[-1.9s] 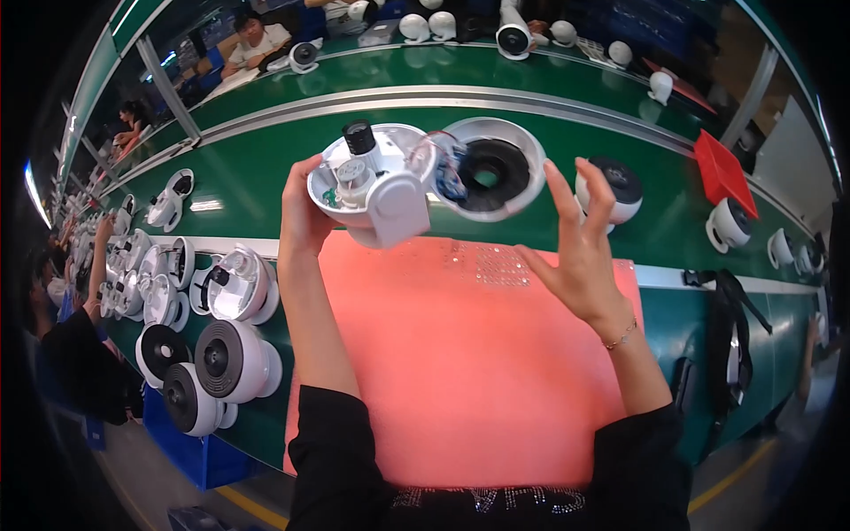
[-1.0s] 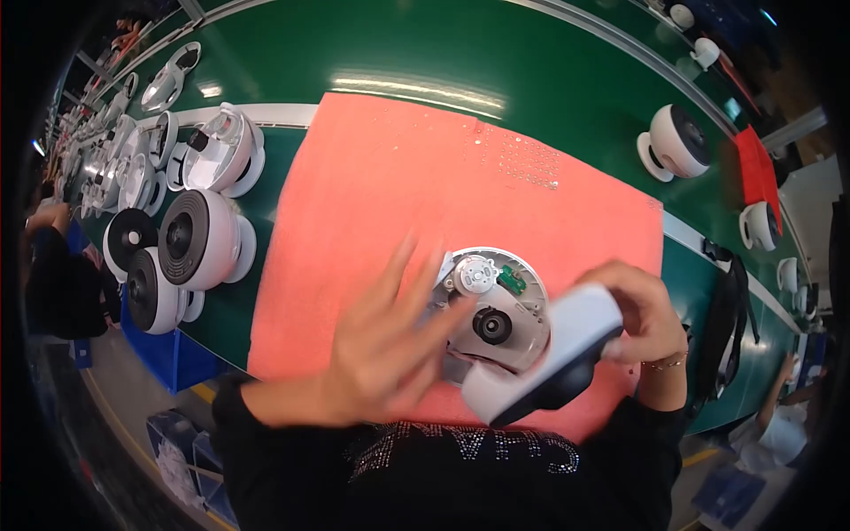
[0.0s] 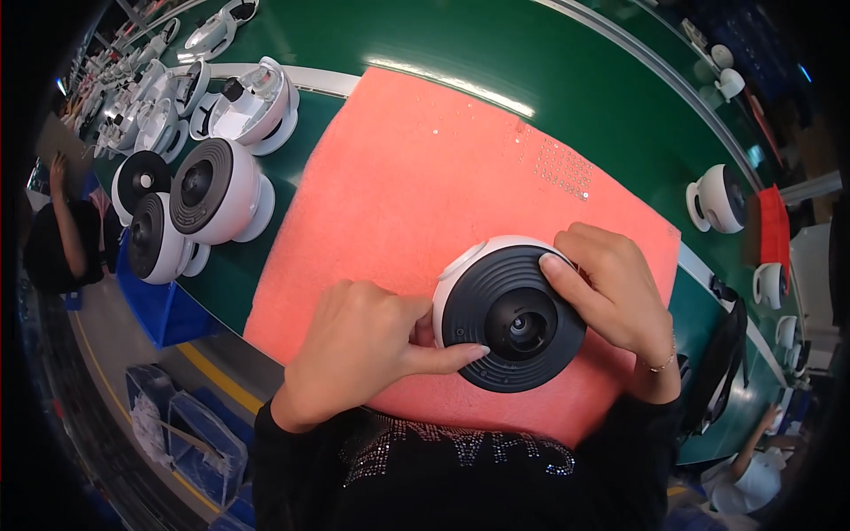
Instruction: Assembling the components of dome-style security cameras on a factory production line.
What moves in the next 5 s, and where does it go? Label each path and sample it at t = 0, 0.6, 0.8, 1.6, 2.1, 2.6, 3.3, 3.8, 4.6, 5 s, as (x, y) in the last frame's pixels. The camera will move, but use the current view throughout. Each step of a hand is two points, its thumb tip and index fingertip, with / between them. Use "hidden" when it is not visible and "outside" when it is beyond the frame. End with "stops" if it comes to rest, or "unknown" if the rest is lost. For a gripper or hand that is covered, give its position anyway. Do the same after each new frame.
white dome camera with black face: (510, 313) (504, 313) (503, 310) (501, 303) (509, 254) hidden hidden (650, 95) (723, 166) (723, 166)
left hand: (469, 355)/(416, 335) (458, 347)/(404, 331) (454, 346)/(403, 328) (457, 336)/(416, 320) (483, 335)/(452, 192) (347, 157)/(353, 53) (443, 15)/(481, 12) (544, 111)/(538, 101) (512, 126)/(523, 117) (510, 125)/(519, 118)
right hand: (541, 270)/(569, 274) (536, 369)/(505, 329) (530, 373)/(495, 323) (529, 272)/(519, 234) (513, 320)/(544, 186) (485, 214)/outside (519, 79)/(593, 41) (600, 90)/(592, 106) (505, 117)/(504, 99) (505, 117)/(503, 99)

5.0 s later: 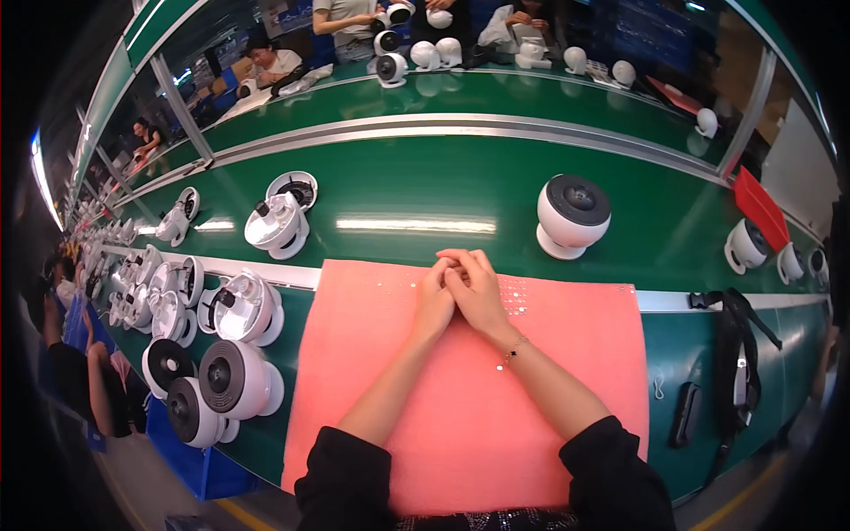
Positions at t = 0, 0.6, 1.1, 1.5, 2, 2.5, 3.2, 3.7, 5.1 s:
white dome camera with black face: (279, 219) (279, 219) (300, 218) (347, 202) (400, 306) (449, 416) (444, 403) (407, 399) (385, 391)
left hand: (459, 273)/(466, 262) (450, 271)/(454, 261) (291, 227)/(288, 229) (286, 201)/(310, 206) (365, 206)/(393, 215) (480, 330)/(481, 328) (467, 459)/(467, 418) (443, 427)/(421, 407) (422, 400)/(378, 413)
right hand: (450, 271)/(444, 255) (449, 269)/(442, 254) (447, 268)/(446, 256) (473, 267)/(511, 198) (552, 354)/(585, 338) (546, 445)/(553, 393) (530, 368)/(513, 330) (483, 354)/(472, 327) (456, 318)/(491, 336)

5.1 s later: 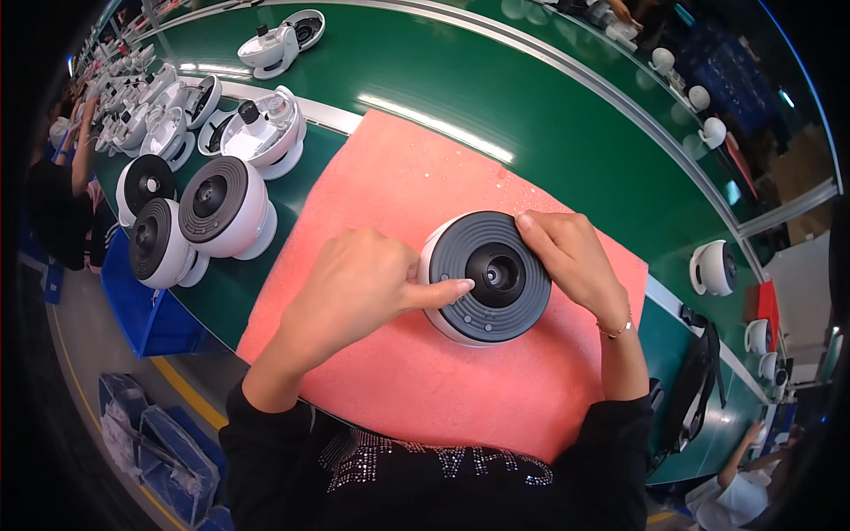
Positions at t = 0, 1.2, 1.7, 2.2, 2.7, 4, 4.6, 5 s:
white dome camera with black face: (486, 277) (462, 262) (460, 261) (452, 274) (463, 277) (599, 102) (667, 168) (669, 188)
white dome camera with black face: (278, 46) (278, 46) (278, 46) (278, 46) (278, 46) (278, 46) (278, 46) (430, 66)
left hand: (452, 296)/(392, 294) (459, 310)/(403, 303) (455, 283)/(390, 280) (456, 284)/(387, 276) (465, 284)/(443, 281) (419, 101)/(446, 84) (438, 78)/(436, 97) (390, 69)/(379, 73)
right hand: (523, 219)/(540, 253) (528, 231)/(538, 254) (525, 230)/(537, 262) (499, 293)/(499, 249) (512, 250)/(497, 230) (469, 177)/(575, 111) (617, 157)/(600, 164) (623, 168)/(666, 189)

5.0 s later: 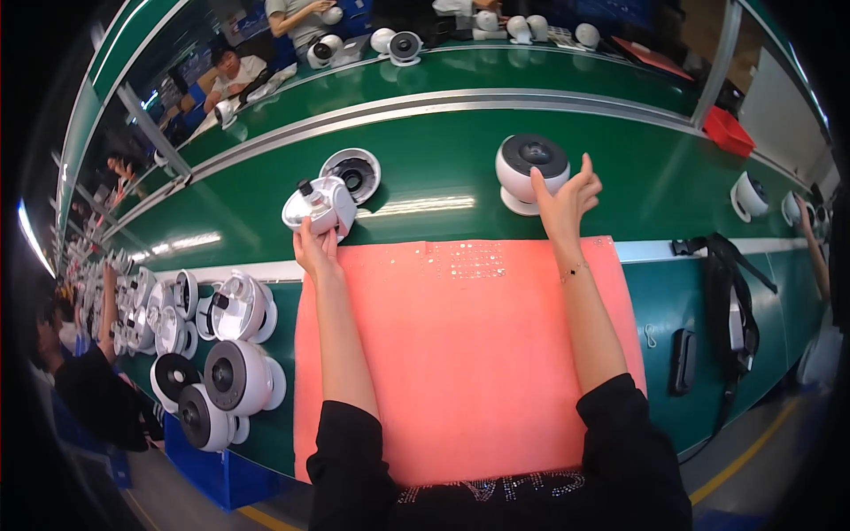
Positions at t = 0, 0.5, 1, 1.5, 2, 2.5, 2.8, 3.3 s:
white dome camera with black face: (327, 200) (388, 206) (459, 398) (465, 394) (458, 402) (453, 395) (461, 396) (468, 390)
left hand: (306, 215)/(304, 217) (299, 196)/(327, 205) (473, 323)/(468, 336) (455, 456)/(441, 420) (457, 449)/(426, 408) (432, 426)/(400, 418) (436, 426)/(398, 423) (426, 418)/(391, 414)
right hand: (534, 173)/(586, 159) (508, 252)/(487, 239) (535, 421)/(513, 375) (524, 363)/(508, 334) (502, 402)/(498, 361) (469, 341)/(509, 347) (469, 376)/(488, 341) (467, 397)/(449, 348)

